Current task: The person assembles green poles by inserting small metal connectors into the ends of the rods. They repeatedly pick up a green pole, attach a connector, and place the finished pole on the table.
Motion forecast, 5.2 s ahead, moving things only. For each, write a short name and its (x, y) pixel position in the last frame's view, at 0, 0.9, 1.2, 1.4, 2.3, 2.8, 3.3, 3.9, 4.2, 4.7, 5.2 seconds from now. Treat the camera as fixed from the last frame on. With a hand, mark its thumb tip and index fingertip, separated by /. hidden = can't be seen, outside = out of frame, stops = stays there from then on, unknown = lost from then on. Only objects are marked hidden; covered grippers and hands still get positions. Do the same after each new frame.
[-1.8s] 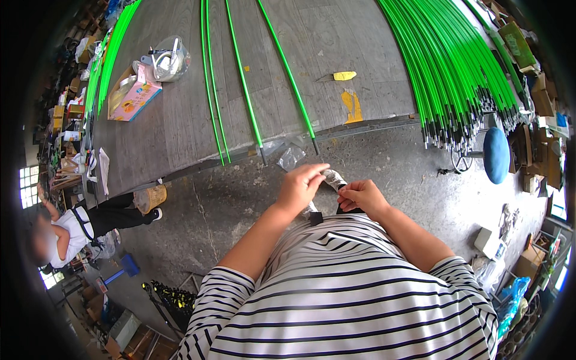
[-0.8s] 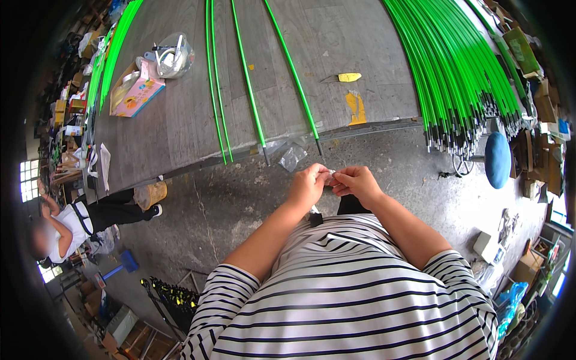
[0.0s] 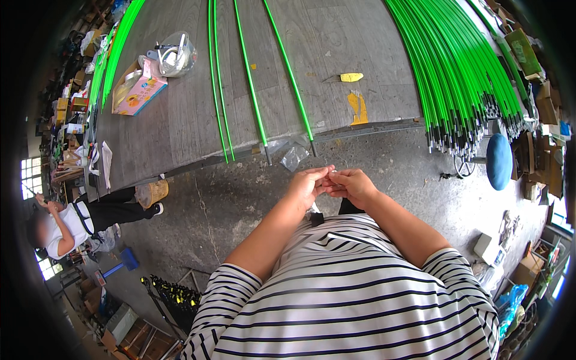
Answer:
green pole with black end: (288, 65) (288, 65) (288, 65) (288, 65) (288, 65) (279, 62) (279, 55) (280, 59) (281, 59) (275, 48) (276, 51)
left hand: (325, 169)/(331, 168) (325, 163)/(329, 169) (319, 164)/(327, 168) (320, 168)/(326, 169) (309, 157)/(316, 160) (311, 151)/(316, 150) (314, 155)/(320, 155) stops
right hand: (333, 173)/(326, 179) (326, 173)/(323, 178) (329, 173)/(324, 178) (327, 174)/(322, 179) (320, 174)/(319, 181) (316, 170)/(314, 176) (317, 166)/(314, 172) (318, 170)/(314, 169) (318, 170)/(317, 169) (322, 165)/(320, 170) (323, 163)/(319, 167)

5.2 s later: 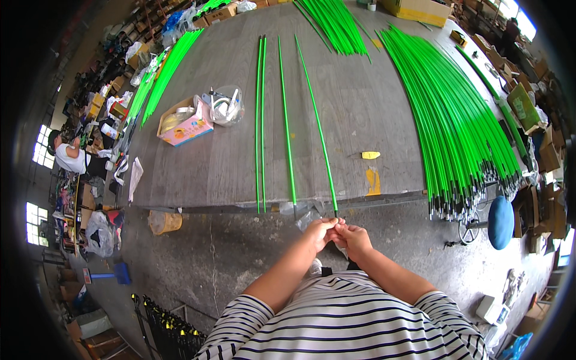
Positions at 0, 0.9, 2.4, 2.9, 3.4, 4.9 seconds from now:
green pole with black end: (320, 131) (321, 133) (323, 178) (338, 210) (327, 217) (328, 141)
left hand: (335, 219)/(341, 221) (336, 219)/(340, 220) (195, 334)/(193, 329) (189, 352)/(188, 347) (187, 358)/(187, 354) (340, 225)/(345, 223)
right hand: (340, 225)/(336, 228) (341, 224)/(334, 229) (376, 104)/(368, 108) (427, 75)/(421, 76) (427, 70)/(417, 75) (345, 234)/(339, 239)

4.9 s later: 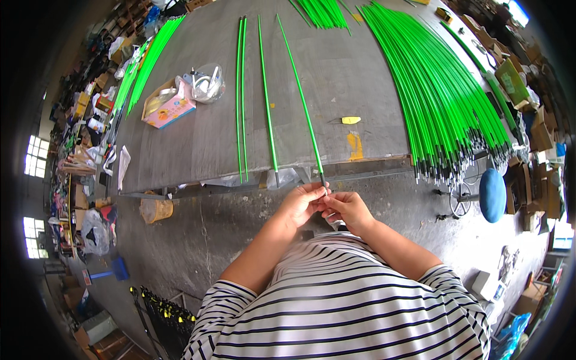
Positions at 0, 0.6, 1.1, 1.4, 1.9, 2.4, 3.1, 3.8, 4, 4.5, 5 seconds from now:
green pole with black end: (304, 103) (305, 97) (300, 97) (339, 105) (386, 130) (385, 125) (386, 128) (388, 130) (388, 132) (344, 132) (323, 173)
left hand: (321, 188)/(327, 187) (326, 190)/(329, 190) (322, 190)/(323, 188) (306, 205)/(304, 198) (272, 214)/(264, 205) (271, 213)/(268, 205) (271, 214)/(268, 208) (272, 218)/(268, 211) (271, 219)/(268, 211) (170, 248)/(174, 247) (158, 290)/(162, 290)
right hand: (328, 197)/(322, 203) (332, 199)/(327, 204) (334, 187)/(331, 194) (309, 182)/(309, 183) (300, 191)/(295, 185) (301, 190)/(295, 184) unknown

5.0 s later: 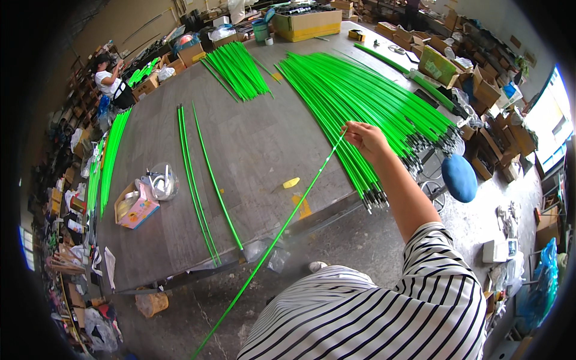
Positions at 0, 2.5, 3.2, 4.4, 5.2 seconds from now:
green pole with black end: (275, 241) (268, 243) (269, 246) (219, 324) outside
left hand: outside outside outside outside (129, 325)/(135, 324)
right hand: (349, 122)/(344, 125) (354, 117)/(348, 113) (348, 120)/(345, 122) (358, 137)/(353, 136) (238, 292)/(236, 288)

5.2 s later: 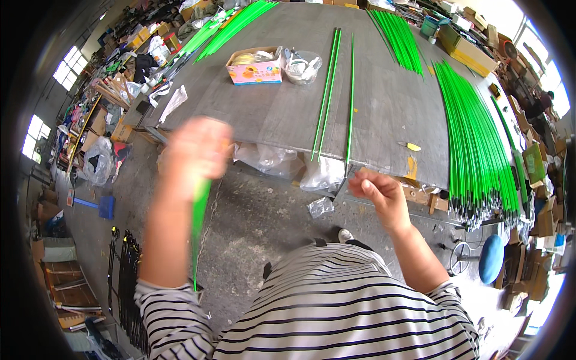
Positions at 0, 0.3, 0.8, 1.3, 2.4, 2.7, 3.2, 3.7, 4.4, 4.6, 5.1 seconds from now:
green pole with black end: (199, 216) (285, 259) (331, 227) (352, 186) (314, 82) stops
green pole with black end: (352, 101) (352, 101) (352, 101) (352, 101) (352, 101) (352, 101) (352, 101) (347, 104) (379, 102) (384, 104) (380, 101)
small metal connector: (356, 176) (351, 199) (385, 163) hidden (410, 154) (424, 169) (412, 180) (402, 195) (400, 189) (401, 175) (383, 168)
left hand: (215, 129)/(220, 136) (346, 198)/(344, 214) (359, 181)/(361, 192) (342, 125)/(359, 140) (296, 128)/(297, 131) (306, 120)/(306, 124) (303, 123)/(300, 123) (337, 166)/(330, 165) (392, 177)/(396, 175) (395, 185)/(397, 185) (386, 188)/(386, 187)
right hand: (365, 182)/(357, 179) (358, 197)/(348, 194) (391, 161)/(387, 163) (336, 178)/(334, 194) (410, 155)/(412, 169) (424, 170)/(425, 182) (418, 185)/(412, 184) (405, 198)/(403, 198) (404, 192)/(403, 191) (405, 178)/(402, 180) (387, 168)/(382, 170)

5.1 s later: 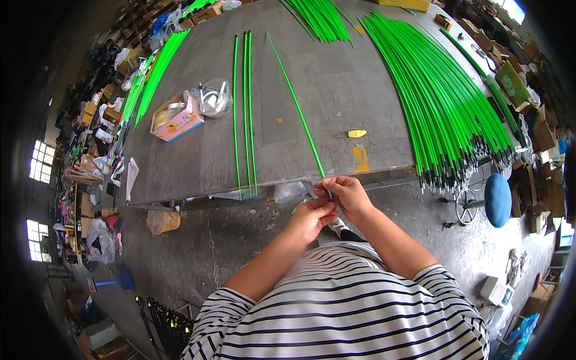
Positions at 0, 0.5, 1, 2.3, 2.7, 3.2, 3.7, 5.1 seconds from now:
green pole with black end: (297, 105) (293, 105) (290, 106) (271, 99) (252, 61) (195, 35) (194, 45) (244, 45)
small metal connector: (321, 183) (315, 182) (317, 183) (280, 137) (256, 99) (94, 178) (78, 304) (284, 166)
left hand: (331, 204)/(332, 201) (326, 205)/(328, 201) (323, 208)/(325, 205) (290, 196)/(302, 202) (263, 195)/(287, 210) outside outside outside
right hand: (326, 181)/(322, 184) (324, 180)/(318, 183) (321, 182)/(315, 186) (283, 138)/(283, 144) (263, 104)/(255, 115) (116, 155)/(77, 203) (121, 215)/(33, 236) (295, 154)/(155, 181)

